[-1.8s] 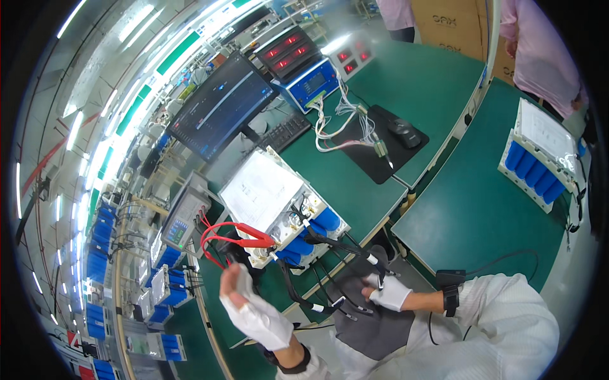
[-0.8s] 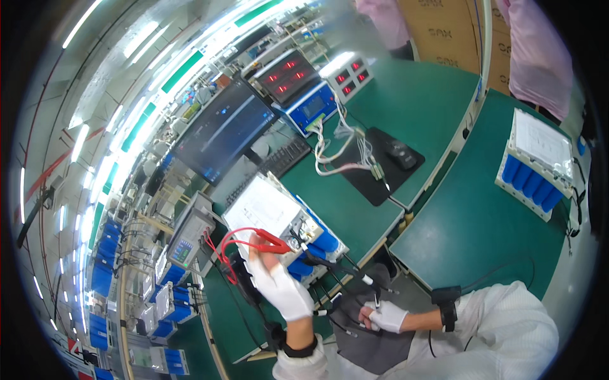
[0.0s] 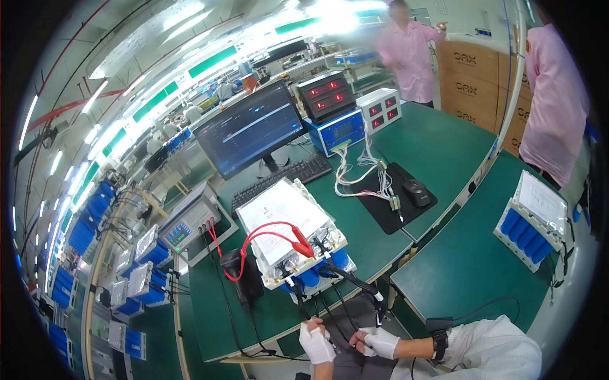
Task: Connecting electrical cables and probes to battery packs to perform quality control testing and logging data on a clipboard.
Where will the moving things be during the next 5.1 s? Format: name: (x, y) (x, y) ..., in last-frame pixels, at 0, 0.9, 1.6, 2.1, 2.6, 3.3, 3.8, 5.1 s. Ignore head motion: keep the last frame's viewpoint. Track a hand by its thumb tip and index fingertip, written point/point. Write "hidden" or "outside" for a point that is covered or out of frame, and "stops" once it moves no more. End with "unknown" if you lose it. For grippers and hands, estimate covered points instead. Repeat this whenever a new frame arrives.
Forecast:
black alligator clip test leads: (266, 353) (263, 357) (325, 373) hidden hidden hidden hidden (335, 355)
left hand: (309, 320)/(321, 324) (257, 352)/(254, 353) (305, 365)/(306, 361) (303, 361)/(313, 356) (310, 355)/(314, 349) (310, 351)/(316, 348) (311, 353)/(314, 351) (309, 354)/(320, 355)
right hand: (357, 333)/(352, 344) (360, 334)/(361, 346) (355, 339)/(351, 350) (351, 341)/(348, 351) (348, 343)/(344, 351) (347, 342)/(350, 357) (350, 343)/(353, 357) (349, 350)/(351, 361)

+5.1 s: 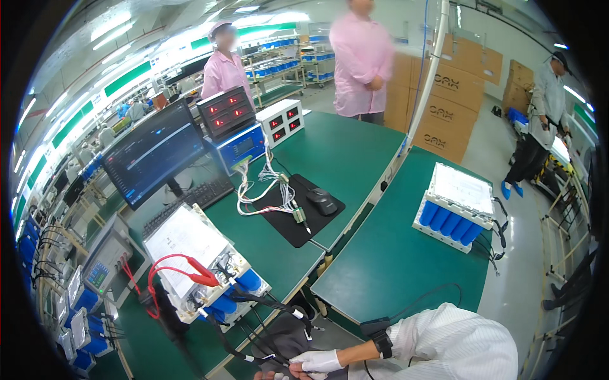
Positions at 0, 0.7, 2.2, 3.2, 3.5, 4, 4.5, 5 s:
black alligator clip test leads: (281, 372) outside hidden outside (278, 379) outside outside outside
black battery cable with ring terminal: (270, 338) (291, 323) hidden (281, 334) stops
left hand: (255, 376)/(267, 375) outside/(264, 378) (259, 368)/(264, 361) (261, 375)/(268, 373) (260, 374)/(267, 372) (258, 379)/(264, 369) outside/(253, 379) outside
right hand: (291, 365)/(298, 375) (295, 358)/(295, 363) (310, 213)/(312, 189) (316, 206)/(313, 191) (314, 208)/(312, 194) (311, 331)/(308, 319) (300, 362)/(301, 373) (311, 374)/(306, 373)

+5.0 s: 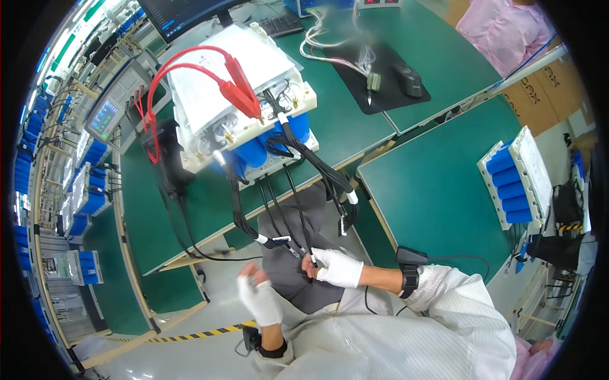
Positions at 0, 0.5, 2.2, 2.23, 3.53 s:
black alligator clip test leads: (246, 271) (230, 270) hidden hidden hidden
black battery cable with ring terminal: (300, 209) (283, 216) hidden hidden (317, 206)
left hand: (257, 275)/(245, 264) (294, 247)/(296, 248) (288, 244)/(286, 240) (288, 244)/(286, 241) (225, 228)/(205, 179)
right hand: (314, 272)/(309, 268) (313, 257)/(301, 255) (307, 251)/(302, 243) (307, 251)/(302, 243) (335, 220)/(331, 216)

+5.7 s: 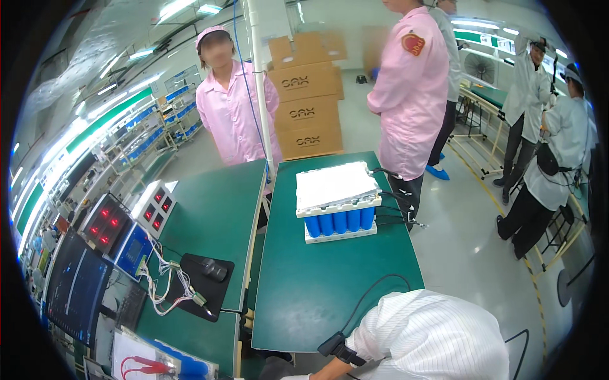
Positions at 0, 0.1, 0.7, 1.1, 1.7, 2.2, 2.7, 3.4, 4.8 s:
right hand: outside outside outside outside outside outside (245, 353)/(246, 352) (218, 277)/(208, 263) (217, 275)/(207, 263)

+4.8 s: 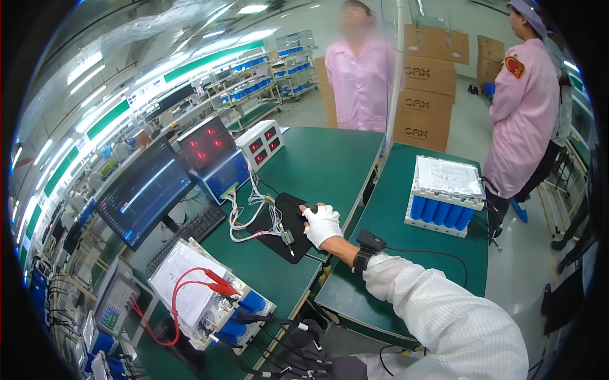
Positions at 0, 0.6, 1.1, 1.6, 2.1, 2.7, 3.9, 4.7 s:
black computer mouse: (313, 213) (312, 215) (313, 214) (312, 214) (308, 216) (306, 216) (303, 218) (297, 221)
right hand: (308, 223)/(303, 208) (309, 225)/(304, 208) (311, 224)/(304, 209) (312, 224)/(306, 209) (308, 226)/(303, 210) (306, 226)/(300, 214) (303, 227)/(298, 211) (294, 232)/(289, 219)

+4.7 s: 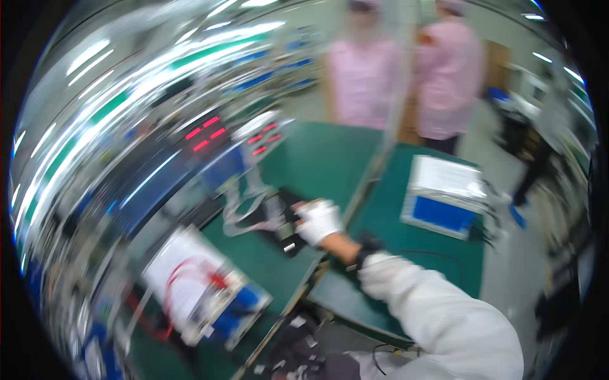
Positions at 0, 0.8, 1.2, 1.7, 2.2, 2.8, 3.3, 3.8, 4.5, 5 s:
black battery cable with ring terminal: (291, 333) (291, 333) (291, 333) (291, 333) (289, 338) (289, 336) (281, 338) (274, 340) stops
left hand: outside/(275, 376) outside/(286, 379) outside/(283, 379) outside/(281, 379) outside (303, 377)/(298, 374) outside (292, 362)/(296, 363) (303, 359)/(304, 360) (303, 358)/(302, 361)
right hand: (303, 222)/(299, 208) (317, 218)/(312, 204) (316, 218)/(312, 203) (332, 248)/(329, 236) (322, 375)/outside (322, 368)/(324, 372) (328, 369)/(316, 375) (322, 355)/(313, 360) (321, 350)/(307, 354) (320, 359)/(310, 358)

